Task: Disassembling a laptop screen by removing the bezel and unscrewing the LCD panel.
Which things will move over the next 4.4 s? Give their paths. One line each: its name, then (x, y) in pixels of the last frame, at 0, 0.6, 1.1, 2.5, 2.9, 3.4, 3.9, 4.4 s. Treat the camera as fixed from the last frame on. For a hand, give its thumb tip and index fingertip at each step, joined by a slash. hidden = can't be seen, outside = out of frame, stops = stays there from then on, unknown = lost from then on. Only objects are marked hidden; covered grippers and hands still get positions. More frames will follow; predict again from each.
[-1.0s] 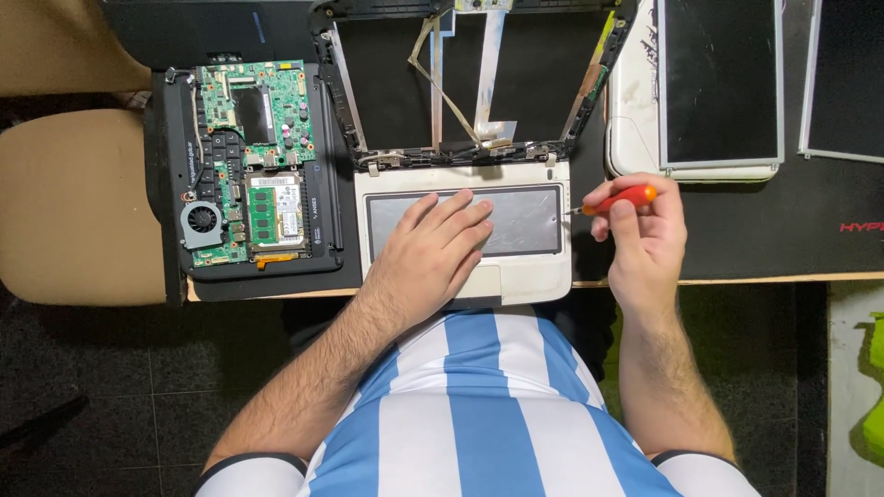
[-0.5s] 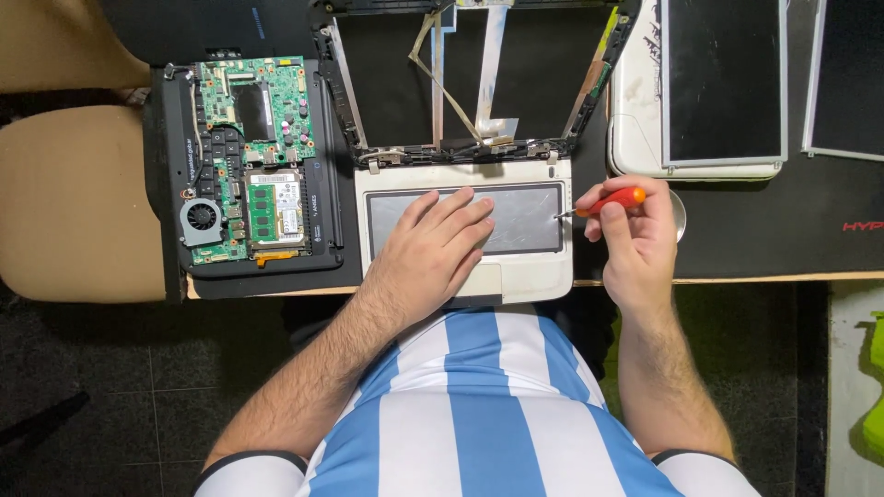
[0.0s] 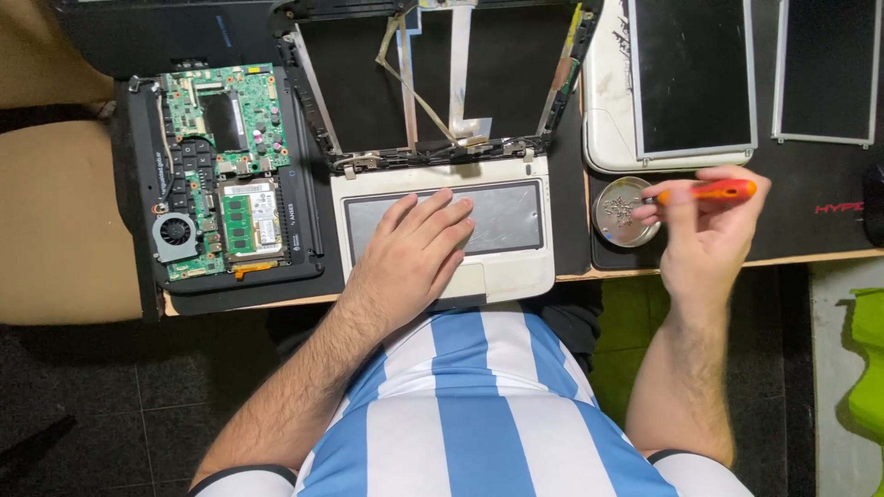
red and orange screwdriver: (702, 193) (706, 192) (594, 196) (588, 188) (591, 232) (609, 230) (616, 236) (602, 243)
gray rectangular laptop cover plate: (447, 224) (447, 224) (447, 224) (447, 224) (447, 224) (447, 224) (453, 224) (471, 242)
left hand: (460, 249)/(470, 225) (459, 250)/(462, 211) (459, 244)/(462, 216) (459, 245)/(462, 215) (460, 244)/(462, 215) (460, 247)/(462, 216) (475, 260)/(463, 211) (406, 238)/(346, 146)
right hand: (689, 185)/(696, 184) (673, 196)/(664, 189) (566, 195)/(598, 180) (562, 186)/(592, 174) (565, 228)/(595, 216) (584, 228)/(613, 220) (617, 218)/(605, 227) (558, 242)/(591, 244)

